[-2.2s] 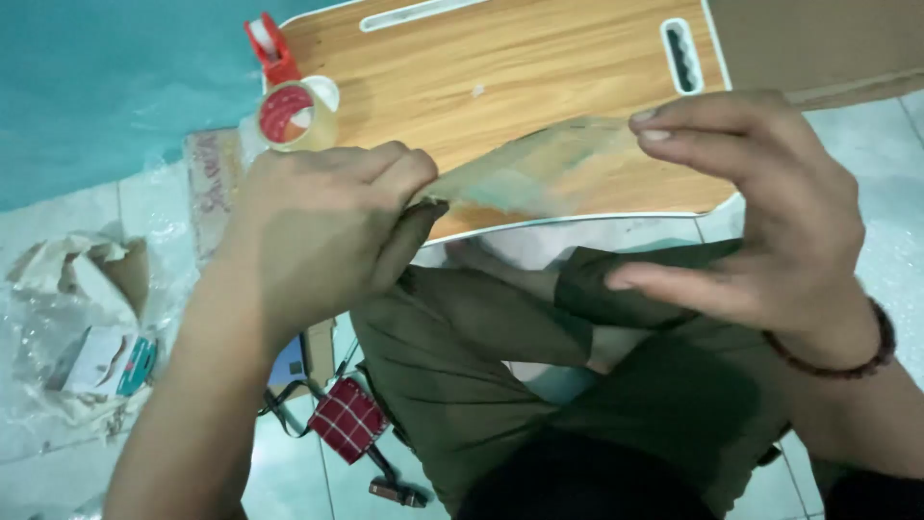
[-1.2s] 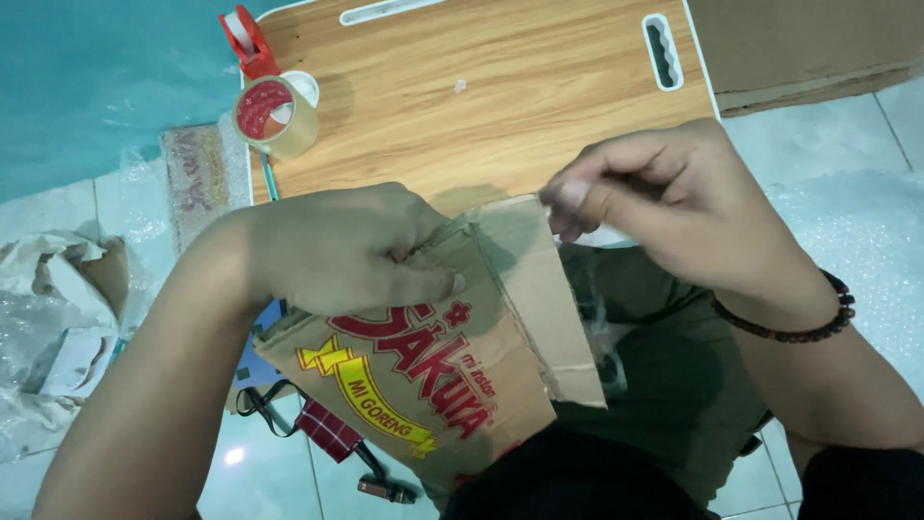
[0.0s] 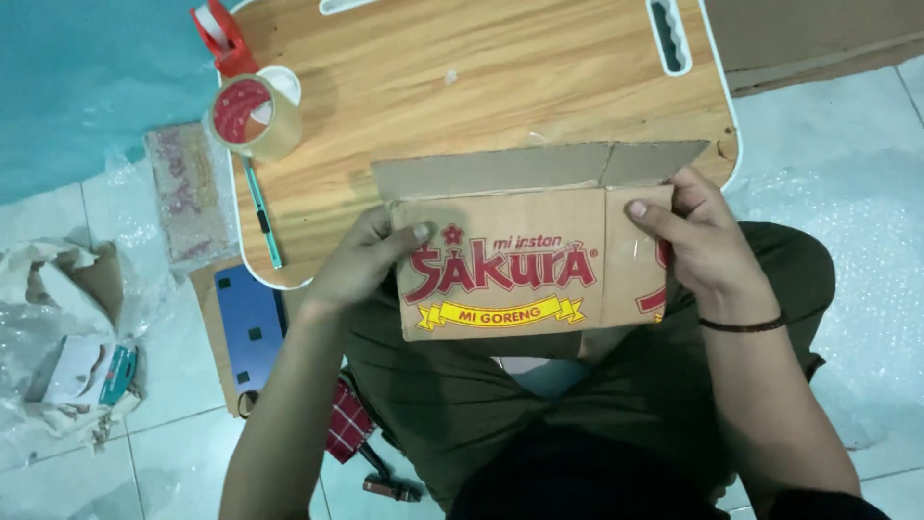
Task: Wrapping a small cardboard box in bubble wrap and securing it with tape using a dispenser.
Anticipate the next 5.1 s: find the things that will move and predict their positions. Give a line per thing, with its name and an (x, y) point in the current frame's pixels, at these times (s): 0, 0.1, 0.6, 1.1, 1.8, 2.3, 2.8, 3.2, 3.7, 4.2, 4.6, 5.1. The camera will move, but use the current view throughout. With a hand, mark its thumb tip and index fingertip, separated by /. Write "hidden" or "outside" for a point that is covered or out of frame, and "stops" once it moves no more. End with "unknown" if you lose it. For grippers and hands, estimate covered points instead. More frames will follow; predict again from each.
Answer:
Sakura printed cardboard box: (534, 248) (529, 246) (500, 146) (493, 137) (475, 140) (474, 140) (457, 138) (456, 140) (465, 143) (467, 143) (461, 139) (466, 134)
left hand: (419, 233)/(431, 240) (413, 220)/(423, 217) (310, 91)/(387, 95) (444, 165)/(427, 107) (412, 123)/(434, 79) (319, 112)/(375, 126) (446, 209)/(411, 203) (436, 195)/(419, 198) (438, 202)/(412, 194) (438, 201)/(413, 188) (442, 181)/(420, 184) (418, 148)/(385, 141)
right hand: (636, 212)/(635, 179) (638, 200)/(636, 165) (620, 171)/(643, 153) (528, 273)/(509, 221) (574, 181)/(566, 148) (566, 142)/(579, 131) (559, 141)/(575, 127) (554, 146)/(559, 115) (561, 132)/(574, 119) (556, 127)/(549, 118) (553, 124)/(550, 115) (539, 148)/(543, 136)

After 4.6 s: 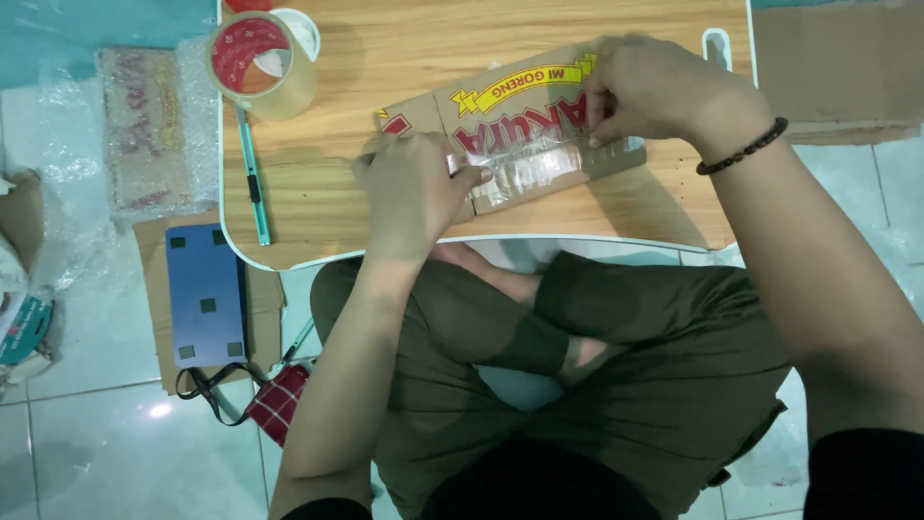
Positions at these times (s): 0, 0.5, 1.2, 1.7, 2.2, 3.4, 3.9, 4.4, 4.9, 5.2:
Sakura printed cardboard box: (511, 130) (515, 125) (514, 112) (513, 109) (519, 98) (535, 83) (541, 83) (540, 82) (537, 78) (542, 74)
left hand: (485, 172)/(456, 170) (460, 129)/(425, 114) (563, 174)/(505, 126) (563, 150)/(449, 102) (568, 148)/(447, 53) (484, 61)/(467, 8) (501, 58)/(458, 5) (529, 28)/outside (575, 123)/(525, 68) (578, 114)/(529, 59)
right hand: (610, 134)/(608, 124) (590, 157)/(595, 144) (604, 151)/(598, 141) (596, 152)/(600, 146) (593, 154)/(601, 144) (598, 139)/(606, 133) (603, 133)/(603, 133) (598, 132)/(606, 125) (609, 131)/(607, 129) (602, 132)/(611, 117)

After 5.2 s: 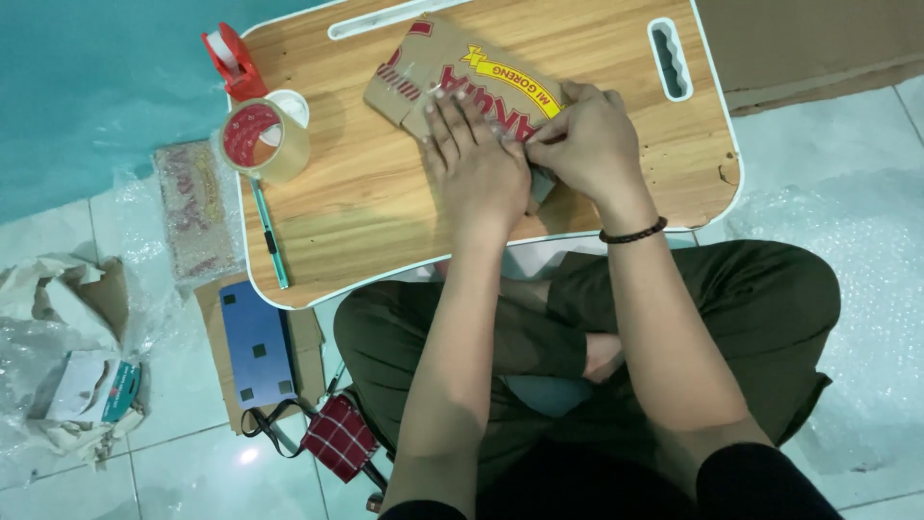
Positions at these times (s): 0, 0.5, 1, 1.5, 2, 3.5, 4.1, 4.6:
Sakura printed cardboard box: (478, 110) (491, 88) (538, 89) (549, 122) (532, 136) (459, 131) stops
left hand: (508, 139)/(455, 102) (511, 127)/(481, 71) (540, 128)/(515, 77) (533, 150)/(536, 117) (527, 163)/(531, 130) (380, 428)/(328, 398) (366, 425)/(318, 402) (370, 409)/(321, 395)
right hand: (530, 151)/(537, 137) (573, 140)/(582, 106) (572, 167)/(600, 139) (530, 236)/(535, 217) (546, 129)/(539, 76) (585, 109)/(595, 117) (607, 104)/(602, 103) (573, 120)/(586, 133)

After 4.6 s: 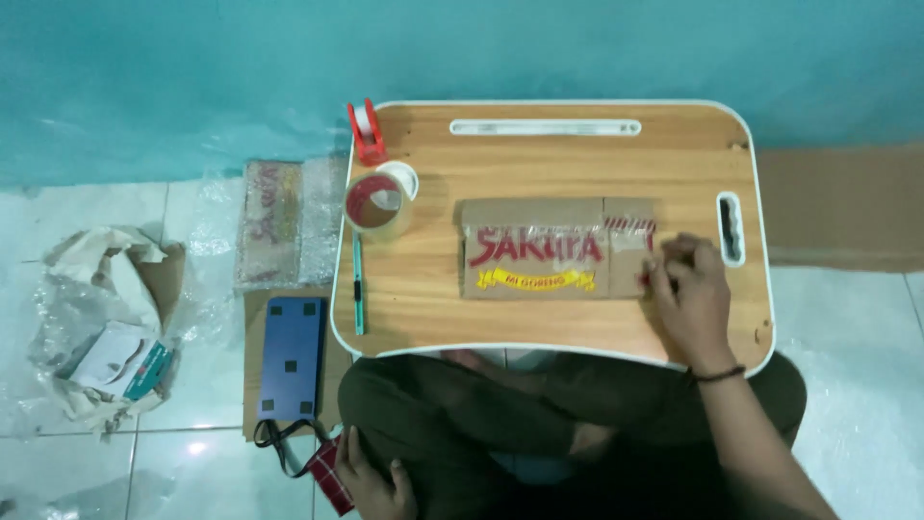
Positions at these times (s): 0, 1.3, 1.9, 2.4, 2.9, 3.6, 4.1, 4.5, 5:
clear bubble wrap sheet: (859, 433) (859, 433) (859, 433) (859, 433) (859, 433) (859, 433) (859, 433) outside outside
right hand: (653, 266)/(658, 277) (689, 279)/(673, 280) (690, 280)/(673, 278) (688, 278)/(672, 278) (781, 293)/(764, 322) (789, 382)/(788, 366) (801, 482)/(799, 484) (782, 478)/(815, 475) outside

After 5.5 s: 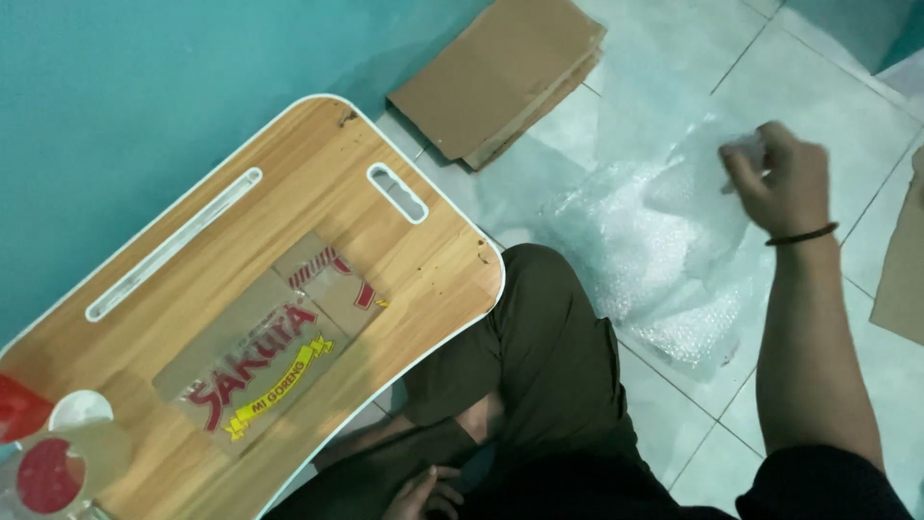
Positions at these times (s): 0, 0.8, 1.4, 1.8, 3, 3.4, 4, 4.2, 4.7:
Sakura printed cardboard box: (270, 344) (270, 344) (270, 344) (270, 344) (298, 329) (360, 254) (490, 95) (299, 312) (320, 451)
clear bubble wrap sheet: (671, 181) (281, 356) (260, 476) outside (199, 483) (184, 414) (236, 375) (253, 345) (253, 345)
left hand: (430, 463)/(453, 474) outside/(322, 381) outside outside outside outside/(213, 513) (210, 495)/outside outside (336, 513)/(312, 487)
right hand: (725, 148)/(744, 153) (404, 423)/(335, 415) (509, 264)/(501, 275) (440, 413)/(432, 425) (328, 312)/(255, 263) unknown

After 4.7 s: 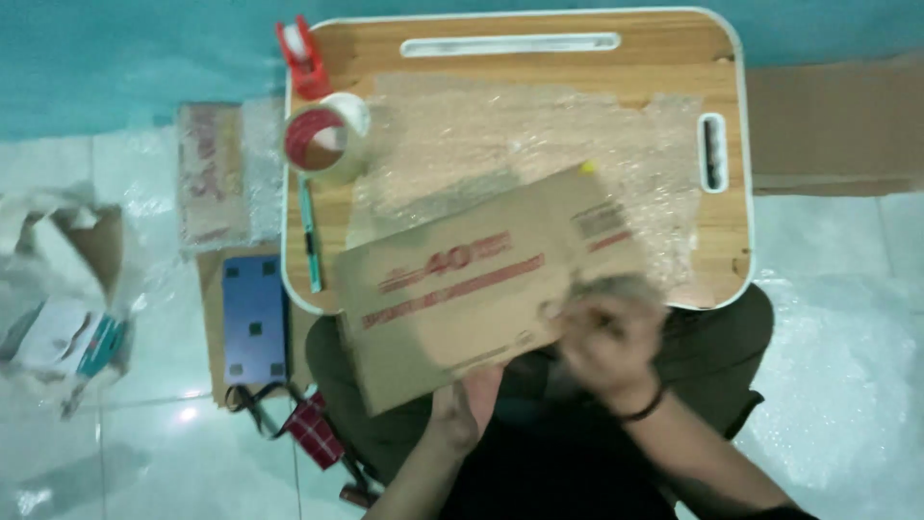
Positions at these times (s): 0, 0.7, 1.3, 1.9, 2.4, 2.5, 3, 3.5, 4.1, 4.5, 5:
Sakura printed cardboard box: (488, 285) (517, 166) (575, 168) (572, 162) (560, 172) (561, 166) (569, 161) (568, 161) (567, 167) (527, 166) (488, 187)
clear bubble wrap sheet: (520, 152) (520, 152) (520, 168) (491, 157) (479, 165) (480, 162) (485, 157) (485, 160) (473, 162) (441, 171) (408, 179)
left hand: (461, 337)/(439, 304) (495, 160)/(490, 156) (583, 162)/(542, 146) (547, 165)/(513, 112) (573, 176)/(544, 131) (559, 180)/(531, 131) (543, 178)/(502, 128) (544, 176)/(507, 136) (540, 184)/(514, 133) (436, 206)/(419, 170) (284, 219)/(277, 199)
right hand: (563, 311)/(564, 312) (656, 198)/(712, 169) (680, 183)/(687, 147) (573, 169)/(583, 136) (628, 201)/(635, 204) (655, 235)/(660, 220) (582, 189)/(589, 151) (577, 194)/(578, 158) (569, 207)/(566, 126) (554, 202)/(545, 121) (354, 83)/(371, 74)

